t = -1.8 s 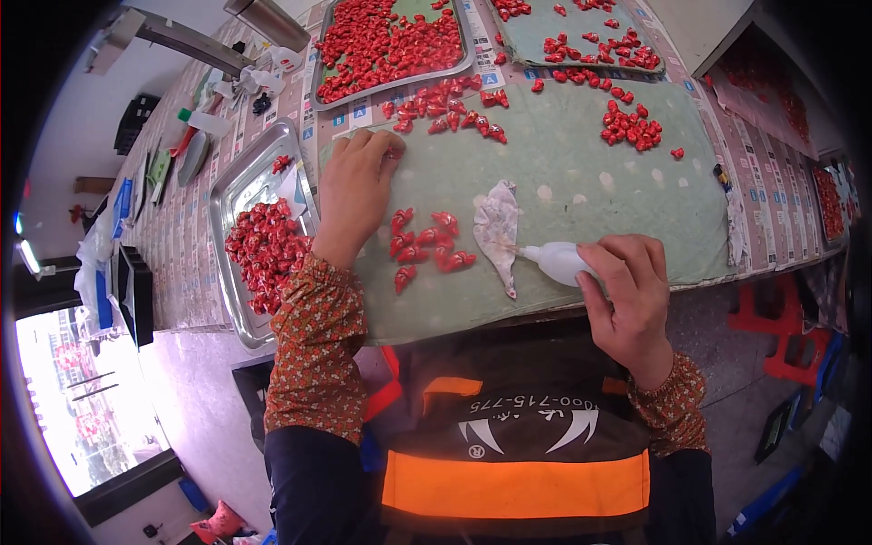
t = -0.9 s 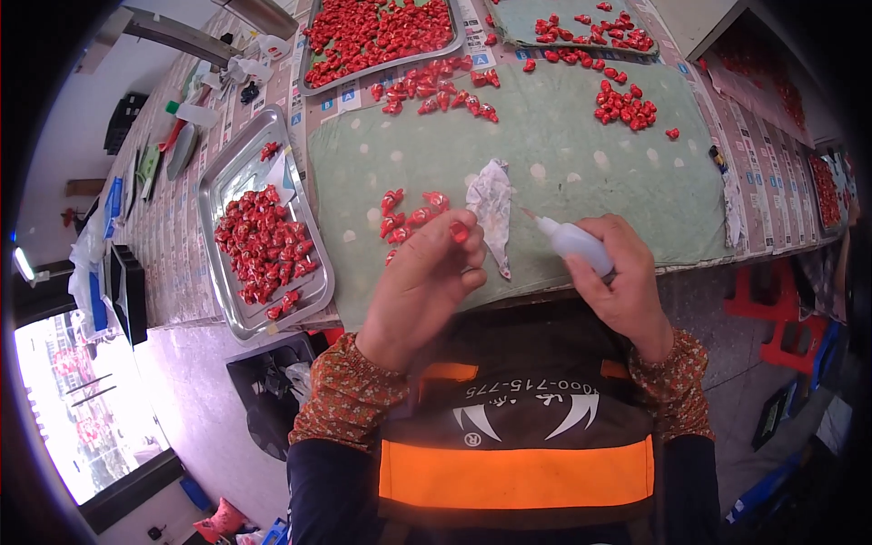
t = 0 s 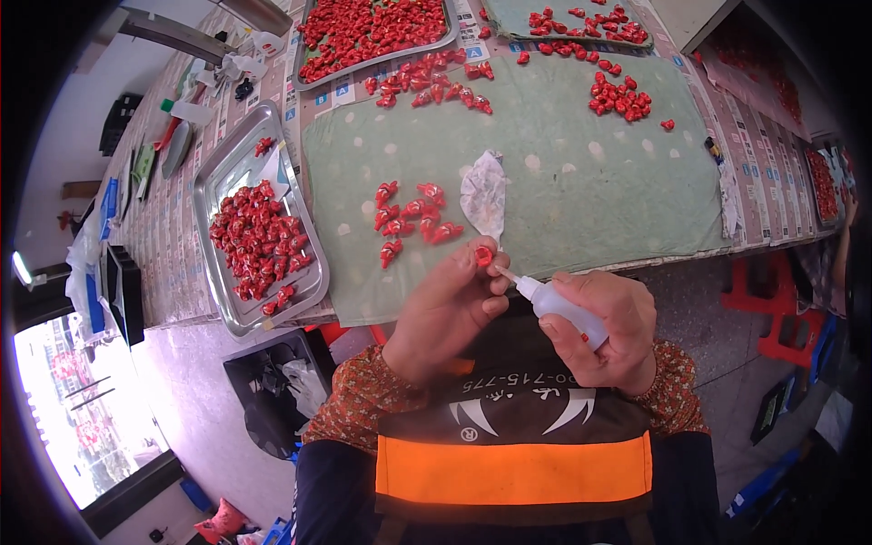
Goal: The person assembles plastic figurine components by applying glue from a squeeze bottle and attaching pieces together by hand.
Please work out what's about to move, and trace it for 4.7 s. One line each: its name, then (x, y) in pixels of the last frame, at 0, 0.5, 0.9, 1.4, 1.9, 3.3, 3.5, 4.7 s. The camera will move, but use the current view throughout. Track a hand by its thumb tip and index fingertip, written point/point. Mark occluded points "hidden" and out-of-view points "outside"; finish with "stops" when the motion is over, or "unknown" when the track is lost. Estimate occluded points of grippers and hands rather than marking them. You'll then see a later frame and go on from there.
white squeeze glue bottle: (565, 312) (563, 315) (563, 313) (561, 309) (559, 307) (572, 298) (583, 256) (563, 233)
red figurine body: (484, 255) (488, 257) (488, 258) (491, 260) (489, 260) (476, 257) (472, 255) (461, 247)
left hand: (463, 254)/(487, 254) (469, 257)/(489, 256) (469, 257)/(488, 258) (471, 259)/(491, 260) (471, 257)/(486, 261) (456, 256)/(470, 244) (450, 252)/(465, 247) (438, 241)/(454, 238)
right hand: (550, 321)/(565, 286) (545, 319)/(557, 284) (544, 318)/(557, 282) (542, 313)/(557, 279) (541, 312)/(557, 279) (551, 303)/(570, 266) (567, 266)/(578, 234) (637, 118)/(636, 111)

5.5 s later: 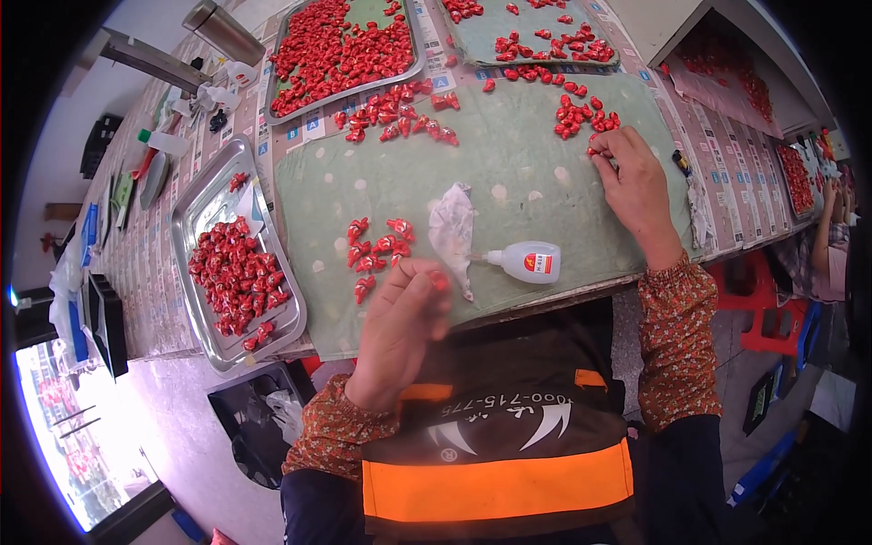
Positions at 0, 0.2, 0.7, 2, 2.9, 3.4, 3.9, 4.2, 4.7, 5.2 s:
red figurine body: (439, 281) (441, 281) (450, 283) (471, 316) (486, 332) (489, 337) (486, 335) (479, 314) (396, 222) (392, 214)
small red figurine head: hidden hidden (588, 156) (480, 313) (494, 329) (496, 333) (494, 331) (487, 311) hidden hidden
left hand: (419, 276)/(432, 273) (420, 277)/(433, 271) (432, 280)/(447, 270) (465, 320)/(465, 305) (475, 337)/(481, 318) (476, 341)/(483, 325) (475, 340)/(479, 325) (469, 318)/(471, 303) (413, 248)/(407, 236) (389, 148)/(380, 134)
right hand: (599, 158)/(604, 148) (600, 161)/(605, 151) (596, 164)/(602, 156) (490, 321)/(498, 319) (502, 335)/(511, 323) (504, 337)/(514, 330) (503, 334)/(513, 327) (498, 317)/(501, 309) (541, 284)/(537, 273) (538, 283)/(528, 246)

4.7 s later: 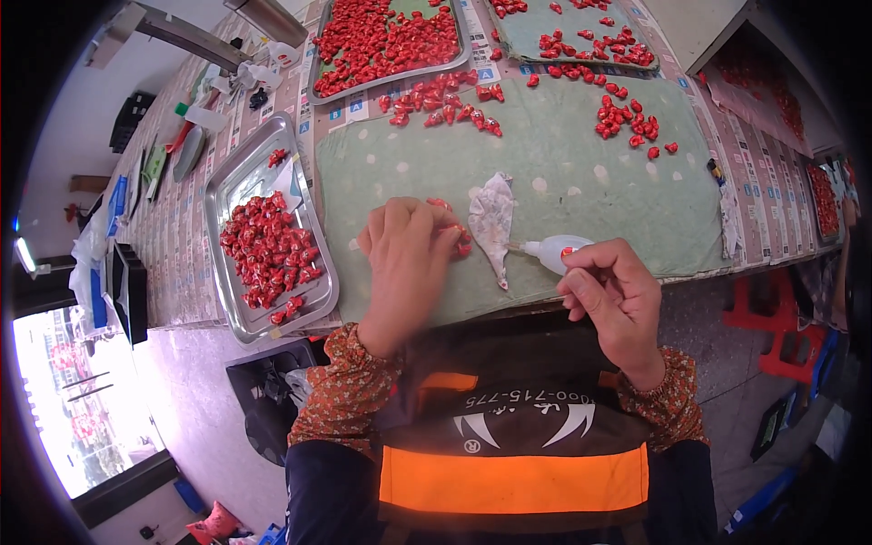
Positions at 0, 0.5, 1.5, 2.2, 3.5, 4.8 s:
white squeeze glue bottle: (564, 253) (565, 257) (599, 269) (578, 327) (570, 326) (568, 326)
red figurine body: (433, 119) (432, 120) (474, 218) (486, 274) (498, 285) (492, 279)
left hand: (452, 234)/(446, 221) (433, 134)/(425, 120) (452, 211)/(477, 213) (469, 271)/(486, 267) (478, 283)/(500, 279) (473, 281)/(484, 274)
right hand: (577, 278)/(573, 267) (573, 278)/(566, 240) (580, 287)/(589, 243) (549, 336)/(566, 300) (545, 329)/(559, 299) (544, 329)/(558, 301)

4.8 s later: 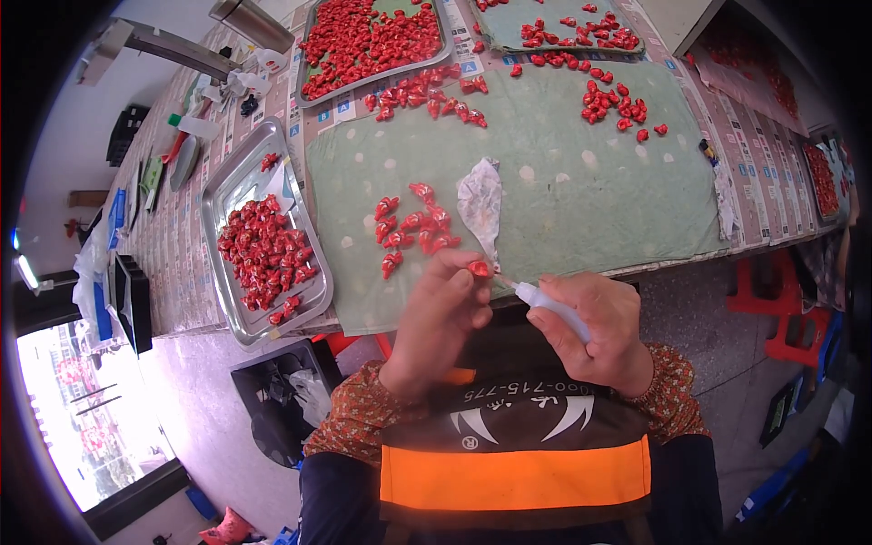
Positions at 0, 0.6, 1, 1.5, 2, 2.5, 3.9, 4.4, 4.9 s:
white squeeze glue bottle: (559, 312) (558, 311) (562, 311) (553, 312) (571, 296) (549, 241) (548, 229) stops
red figurine body: (480, 268) (478, 271) (472, 268) (476, 275) (472, 275) (465, 272) (479, 266) (502, 273) (499, 299)
small red figurine head: (642, 135) (642, 135) (642, 135) (642, 135) (642, 135) (642, 135) (637, 145) (508, 274) (499, 300)
left hand: (463, 272)/(473, 264) (464, 275)/(470, 257) (456, 270)/(471, 261) (459, 275)/(480, 273) (455, 272)/(474, 273) (445, 269)/(466, 270) (457, 261)/(478, 264) (485, 273)/(496, 266) (489, 304)/(492, 291)
right hand: (536, 316)/(547, 287) (536, 317)/(547, 286) (537, 317)/(549, 289) (533, 317)/(538, 288) (545, 304)/(559, 269) (535, 243)/(547, 221) (645, 159)/(643, 149) (528, 287)/(531, 271) (517, 311)/(522, 303)

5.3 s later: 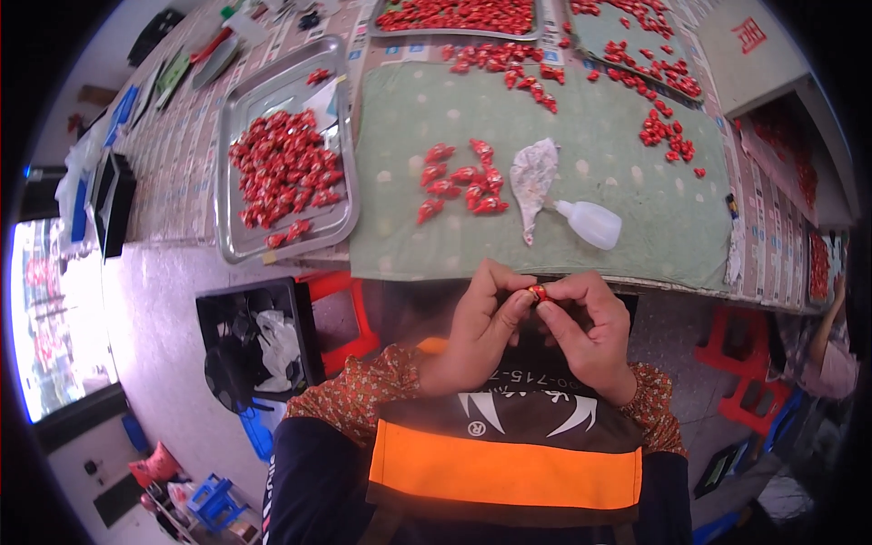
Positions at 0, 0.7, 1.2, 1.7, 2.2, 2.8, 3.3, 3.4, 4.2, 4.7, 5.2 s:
red figurine body: (534, 293) (542, 339) (532, 329) (527, 328) (524, 336) (542, 356) (541, 373) (542, 375) (511, 259) (457, 151) hidden
small red figurine head: (541, 293) (526, 350) (517, 334) (512, 333) (509, 343) (528, 368) (529, 396) (532, 399) (517, 264) hidden hidden
left hand: (523, 298)/(524, 287) (540, 346)/(524, 333) (529, 338)/(514, 322) (524, 339)/(511, 322) (525, 346)/(509, 332) (546, 362)/(531, 346) (543, 371)/(533, 360) (543, 371)/(537, 359) (500, 257)/(503, 249) (460, 156)/(453, 149) (509, 115)/(504, 105)
right hand: (544, 310)/(551, 297) (557, 335)/(569, 332) (541, 322)/(558, 320) (534, 320)/(555, 318) (531, 331)/(552, 327) (553, 352)/(568, 346) (555, 366)/(566, 360) (555, 370)/(566, 365) (529, 262)/(528, 262) (549, 201)/(535, 191) (616, 226)/(620, 202)

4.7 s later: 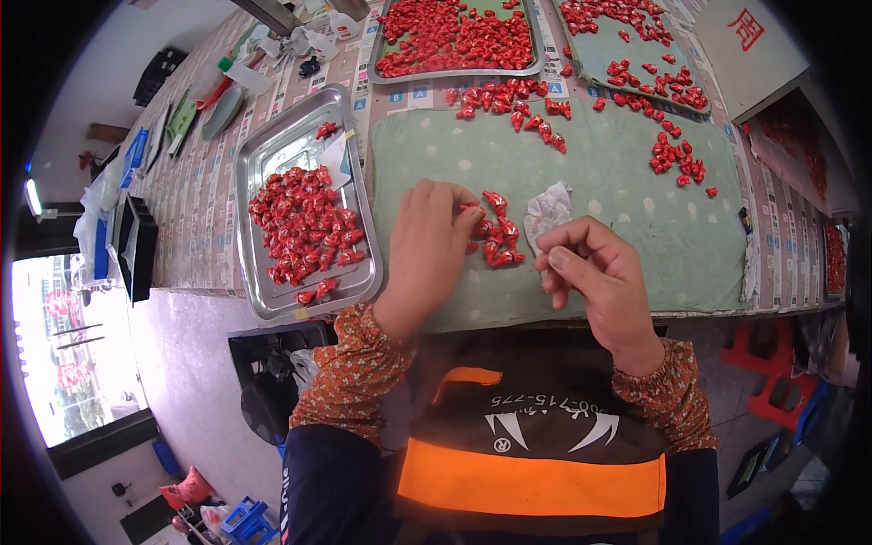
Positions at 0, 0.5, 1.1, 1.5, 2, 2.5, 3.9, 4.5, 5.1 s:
white squeeze glue bottle: (605, 264) (606, 265) (590, 265) (619, 272) (623, 269) (598, 283) (615, 340) (599, 348) (597, 343)
red figurine body: (545, 132) (545, 132) (543, 124) (539, 147) (553, 227) (558, 276) (533, 276) (535, 286) (540, 288)
left hand: (472, 210)/(464, 202) (515, 162)/(509, 152) (542, 139)/(533, 129) (536, 153)/(530, 140) (552, 217)/(551, 225) (548, 259)/(557, 261) (516, 270)/(530, 278) (518, 280)/(537, 281) (522, 284)/(541, 285)
right hand: (559, 253)/(545, 243) (626, 266)/(628, 244) (596, 281)/(596, 237) (614, 286)/(622, 241) (618, 277)/(613, 241) (577, 295)/(592, 248) (593, 345)/(613, 304) (579, 351)/(594, 322) (580, 347)/(596, 319)

